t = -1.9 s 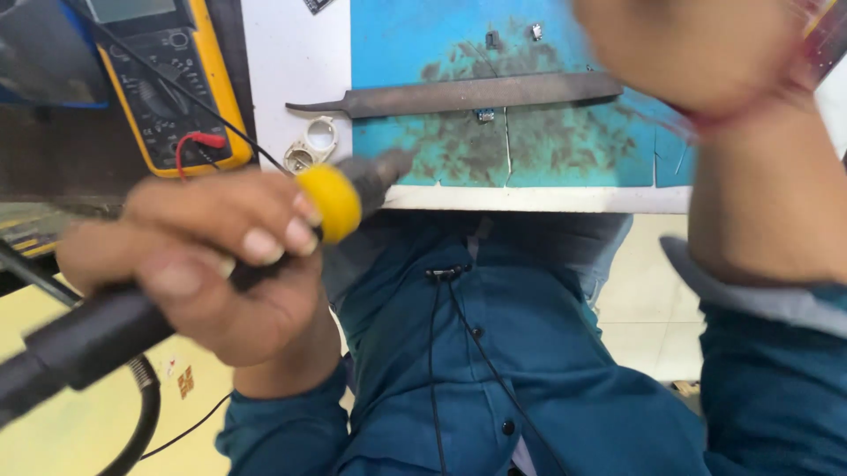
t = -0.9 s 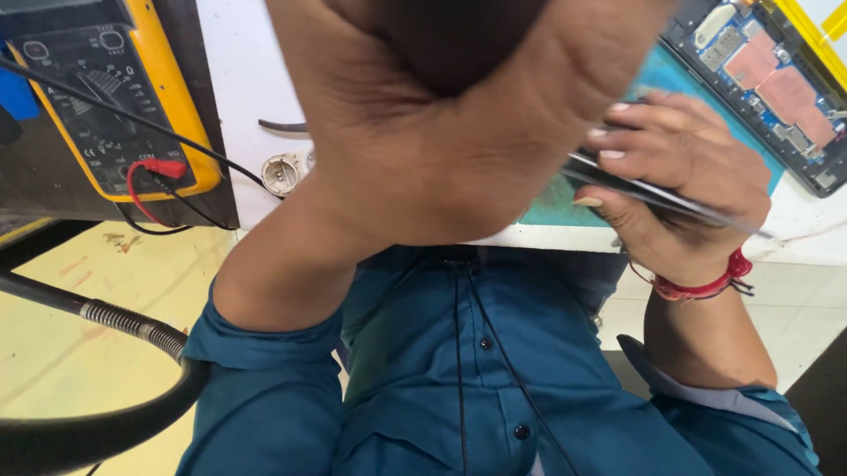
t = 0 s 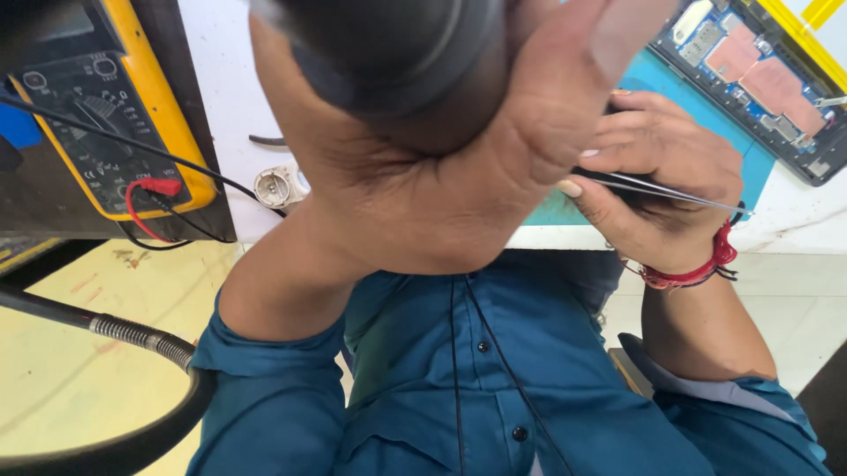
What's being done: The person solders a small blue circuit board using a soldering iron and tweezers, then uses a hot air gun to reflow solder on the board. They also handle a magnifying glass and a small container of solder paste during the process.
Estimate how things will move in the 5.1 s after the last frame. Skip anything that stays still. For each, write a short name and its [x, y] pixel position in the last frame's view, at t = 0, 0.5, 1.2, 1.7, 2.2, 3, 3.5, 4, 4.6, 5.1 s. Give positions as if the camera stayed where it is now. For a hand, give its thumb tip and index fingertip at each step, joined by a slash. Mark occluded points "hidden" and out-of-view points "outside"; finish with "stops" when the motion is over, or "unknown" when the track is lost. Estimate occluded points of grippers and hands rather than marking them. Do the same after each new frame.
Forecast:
black and yellow hot air gun: [410, 73] [424, 70] [434, 75] [442, 75] [438, 76] [455, 77] [459, 73] [443, 80] [429, 71] [436, 69]
metal tweezers: [642, 185] [633, 199] [607, 218] stops
left hand: [629, 92]/[587, 94] [610, 27]/[587, 28] [605, 48]/outside [619, 47]/[611, 6] [617, 52]/[611, 1] [629, 46]/outside [633, 56]/outside [611, 51]/[604, 12] [599, 49]/[592, 2] [610, 49]/outside
right hand: [571, 180]/[593, 163] [578, 182]/[600, 176] [554, 190]/[572, 186] [552, 190]/[569, 185] [553, 189]/[569, 184] stops

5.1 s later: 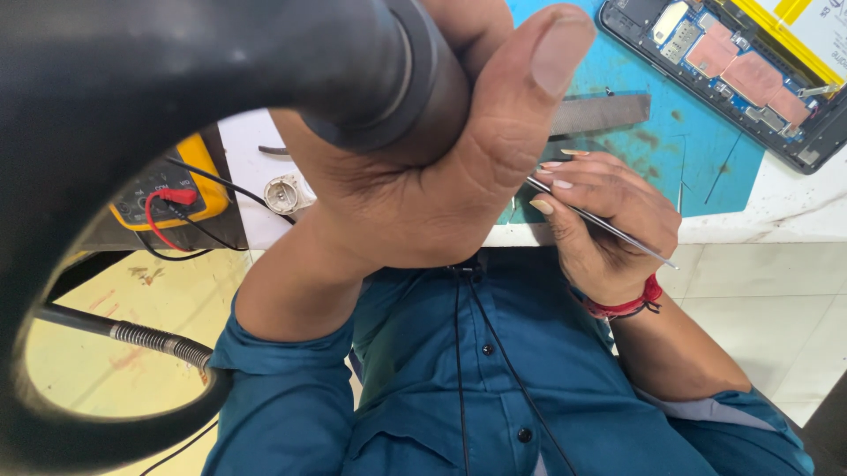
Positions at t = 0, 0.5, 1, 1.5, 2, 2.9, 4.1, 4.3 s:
black and yellow hot air gun: [410, 93] [402, 93] [391, 93] [387, 96] [391, 98] [248, 104] [259, 111] [256, 114]
left hand: [561, 72]/[557, 11] [552, 68]/[545, 16] [544, 64]/[534, 27] [550, 71]/[543, 53] [548, 71]/[533, 68] [127, 184]/[331, 130] [82, 167]/[345, 115] [73, 186]/[343, 112]

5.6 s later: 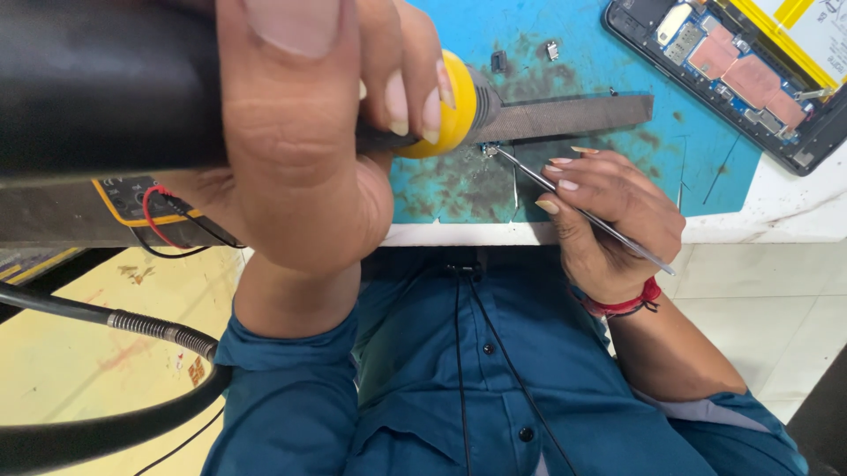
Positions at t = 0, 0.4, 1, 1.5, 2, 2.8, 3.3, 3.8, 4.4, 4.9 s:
black and yellow hot air gun: [265, 106] [171, 268] outside outside outside outside outside outside hidden hidden
metal tweezers: [585, 212] [586, 213] [582, 218] [581, 225] [599, 203] [604, 202] [526, 152] [584, 209] [584, 210] [582, 196]
flat metal file: [516, 122] [516, 122] [516, 122] [516, 122] [516, 122] [454, 92] [447, 86] stops
left hand: [95, 167]/[358, 74] [92, 282]/[219, 194] outside outside [312, 202]/[290, 186] [374, 114]/[391, 79] [412, 185]/[404, 160] [456, 196]/[433, 167] [444, 197]/[434, 188] [315, 211]/[250, 150]
right hand: [543, 197]/[562, 188] [544, 194]/[561, 188] [541, 195]/[556, 193] [539, 201]/[553, 198] [557, 192]/[579, 174] [567, 195]/[588, 175] [519, 175]/[500, 148] [558, 207]/[563, 173] [565, 217]/[571, 192] [549, 209]/[560, 189]

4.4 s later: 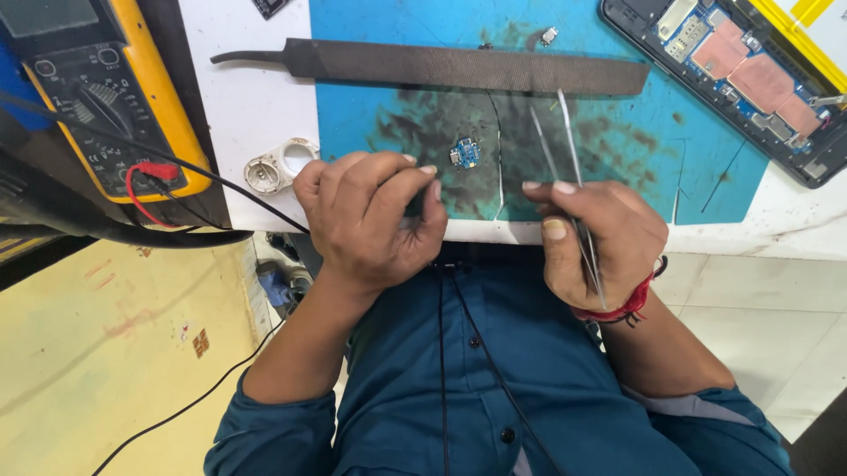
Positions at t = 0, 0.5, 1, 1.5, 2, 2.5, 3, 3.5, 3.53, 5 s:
metal tweezers: [573, 201] [572, 187] [568, 184] [532, 188] [524, 190] [521, 192] [519, 193] [520, 194] [520, 194] [658, 151]
small white magnifying loupe: [281, 167] [281, 167] [380, 179] [452, 183] [450, 182] [448, 183] [447, 182] [447, 184] [447, 184] hidden
left hand: [433, 183]/[423, 173] [304, 193]/[237, 129] [391, 196]/[348, 151] [467, 202]/[429, 156] stops
right hand: [554, 208]/[560, 183] [539, 200]/[549, 180] [539, 196]/[541, 178] [511, 206]/[504, 186] [503, 209]/[498, 188] [501, 214]/[495, 193] [499, 213]/[494, 192] [502, 219]/[493, 193] [503, 220]/[494, 193] [648, 164]/[675, 107]

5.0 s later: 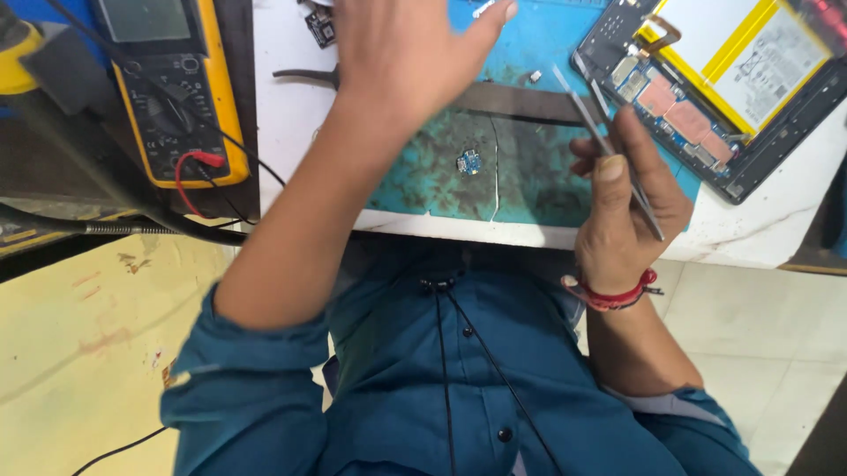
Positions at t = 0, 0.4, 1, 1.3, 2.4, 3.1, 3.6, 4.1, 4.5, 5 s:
metal tweezers: [615, 152] [634, 167] [540, 170] [537, 172] [534, 170] [554, 174] [547, 197] [529, 207] stops
round blue-rimmed solder paste container: hidden [472, 8] [443, 154] [442, 157] [444, 157] [438, 139] [406, 27] stops
right hand: [608, 161]/[625, 120] [619, 175]/[641, 137] [523, 177]/[535, 159] [520, 179]/[532, 161] [521, 181]/[536, 162] [545, 184]/[562, 164] [529, 198]/[541, 183] [507, 202]/[521, 192] [508, 204]/[519, 196] [513, 205]/[522, 199]

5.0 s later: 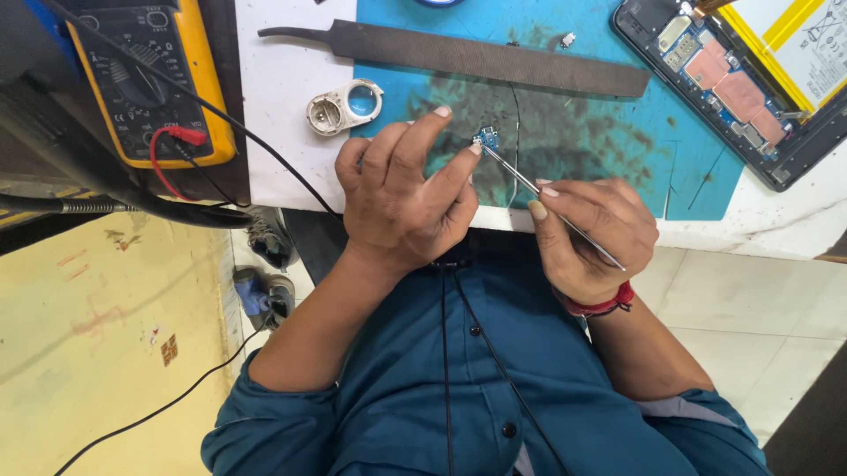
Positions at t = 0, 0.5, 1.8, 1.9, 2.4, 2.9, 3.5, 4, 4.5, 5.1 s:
metal tweezers: [555, 208] [527, 249] [395, 168] stops
green soldering iron: hidden hidden [608, 244] [574, 241] [568, 225] [565, 222] stops
left hand: [457, 175]/[472, 150] [495, 241]/[524, 215] [441, 156]/[431, 145] stops
right hand: [535, 198]/[547, 193] [525, 251]/[532, 245] [611, 228]/[626, 227] [559, 225]/[575, 218] [542, 207]/[557, 200] [539, 203]/[553, 197] stops

